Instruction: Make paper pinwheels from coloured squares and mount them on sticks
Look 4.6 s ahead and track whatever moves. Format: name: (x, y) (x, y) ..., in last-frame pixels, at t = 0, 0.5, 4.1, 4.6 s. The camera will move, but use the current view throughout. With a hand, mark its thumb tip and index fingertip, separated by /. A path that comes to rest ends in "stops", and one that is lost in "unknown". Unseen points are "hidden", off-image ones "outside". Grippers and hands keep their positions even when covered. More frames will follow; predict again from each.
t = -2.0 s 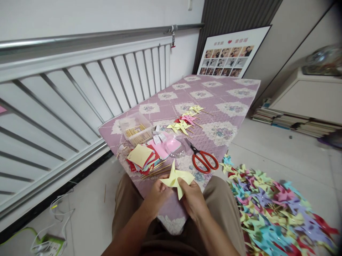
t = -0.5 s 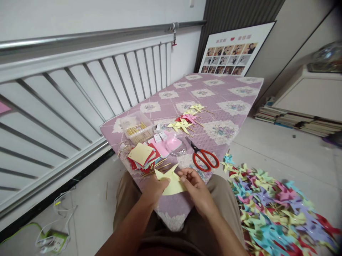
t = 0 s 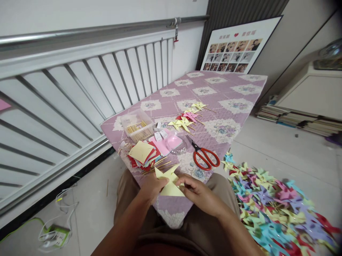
yellow paper pinwheel: (169, 181) (171, 183) (172, 174) (175, 171)
right hand: (181, 187)/(175, 186) (182, 194)/(178, 195) (182, 159)/(182, 162) (187, 141)/(186, 142)

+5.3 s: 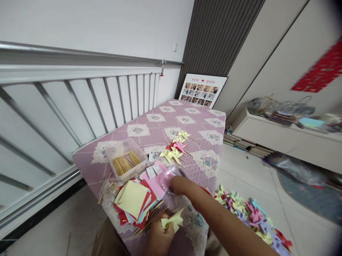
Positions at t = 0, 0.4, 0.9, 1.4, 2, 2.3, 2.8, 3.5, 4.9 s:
yellow paper pinwheel: (174, 221) (173, 221) (171, 219) (167, 222) (167, 233) (168, 234) (169, 236) (173, 240) (180, 247)
small metal thumbtack: hidden hidden (182, 185) (188, 234) (174, 240) (174, 241) (175, 245) hidden hidden
left hand: (167, 223)/(169, 219) (168, 223)/(170, 220) (167, 221)/(169, 218) (168, 224)/(167, 224) (171, 231)/(172, 226) (175, 236)/(173, 225) (174, 237)/(172, 227) (176, 243)/(175, 242) (169, 248)/(174, 249)
right hand: (166, 177)/(167, 177) (167, 187)/(170, 188) (181, 184)/(183, 190) (188, 232)/(192, 239) (179, 241)/(176, 249) (178, 242)/(176, 247) (178, 244)/(177, 251) (178, 245)/(181, 214) (180, 255)/(179, 253)

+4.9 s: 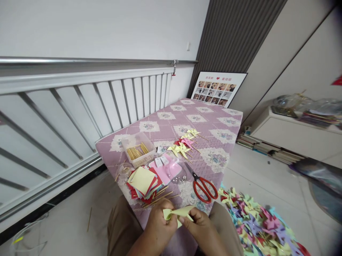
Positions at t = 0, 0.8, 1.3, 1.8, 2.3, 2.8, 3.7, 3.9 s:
left hand: (170, 215)/(173, 215) (171, 220)/(173, 219) (174, 221)/(175, 219) (173, 221)/(175, 217) (175, 220)/(175, 217) (177, 220)/(178, 217) (176, 217)/(176, 213) (176, 216)/(174, 214)
right hand: (178, 216)/(177, 218) (179, 218)/(176, 219) (183, 222)/(179, 223) (182, 219)/(179, 223) (181, 217)/(179, 223) (176, 216)/(176, 223) (174, 215)/(172, 216) (174, 213)/(173, 217)

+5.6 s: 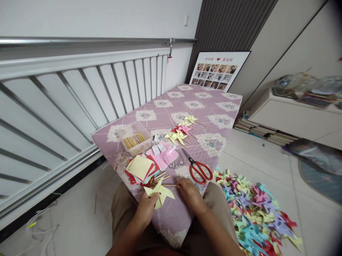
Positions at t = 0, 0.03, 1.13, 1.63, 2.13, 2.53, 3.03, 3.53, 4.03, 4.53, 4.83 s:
yellow paper pinwheel: hidden hidden (168, 199) (158, 188) (161, 190) (164, 191) (163, 200) (162, 205) stops
wooden stick: (169, 185) (170, 186) (181, 190) (188, 190) (188, 200) (187, 209) (181, 216) (177, 219) (177, 219) (176, 218) (173, 213)
right hand: (178, 185)/(176, 187) (179, 186)/(177, 188) (184, 189)/(182, 188) (190, 182)/(190, 189) (185, 186)/(181, 188) (181, 192)/(178, 195) (173, 200)/(172, 207) (169, 205)/(168, 212) stops

